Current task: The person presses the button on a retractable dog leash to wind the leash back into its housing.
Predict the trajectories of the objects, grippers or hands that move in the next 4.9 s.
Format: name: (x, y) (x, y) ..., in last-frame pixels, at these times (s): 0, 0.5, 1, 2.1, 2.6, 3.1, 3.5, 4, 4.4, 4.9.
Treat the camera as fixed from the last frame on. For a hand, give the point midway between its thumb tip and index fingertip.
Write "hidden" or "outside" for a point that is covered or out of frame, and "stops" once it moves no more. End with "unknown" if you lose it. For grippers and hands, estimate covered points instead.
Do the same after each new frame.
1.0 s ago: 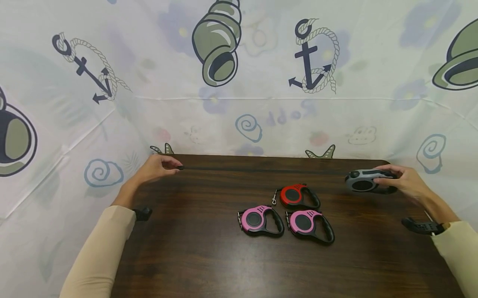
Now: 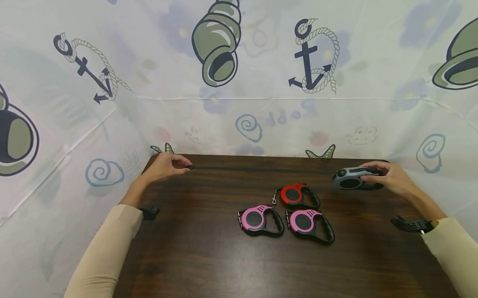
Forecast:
gray retractable dog leash: (357, 179) (350, 178) (345, 177) (332, 177) (325, 176) (317, 175) (313, 175) (307, 174) (303, 175) (295, 175)
left hand: (184, 169) (189, 168) (194, 168) (203, 169) (209, 169) (215, 169) (220, 169) (226, 170) (230, 171) (234, 171)
right hand: (355, 172) (348, 171) (343, 170) (328, 170) (321, 169) (313, 169) (310, 168) (304, 168) (299, 169) (292, 169)

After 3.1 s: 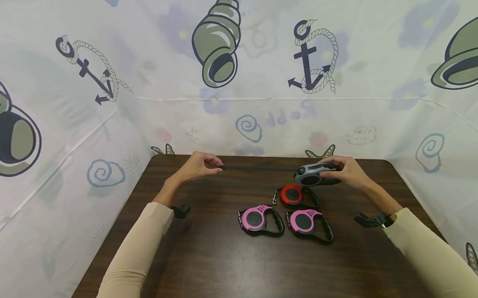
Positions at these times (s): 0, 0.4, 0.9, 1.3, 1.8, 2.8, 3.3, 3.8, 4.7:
gray retractable dog leash: (317, 175) (313, 175) (306, 174) (303, 174) (295, 175) (273, 176) (267, 176) (262, 177) (248, 183)
left hand: (216, 169) (220, 169) (227, 170) (231, 171) (235, 171) (240, 173) (238, 173) (233, 174) (222, 177)
right hand: (313, 168) (310, 168) (303, 167) (299, 168) (292, 169) (270, 169) (263, 169) (258, 170) (245, 173)

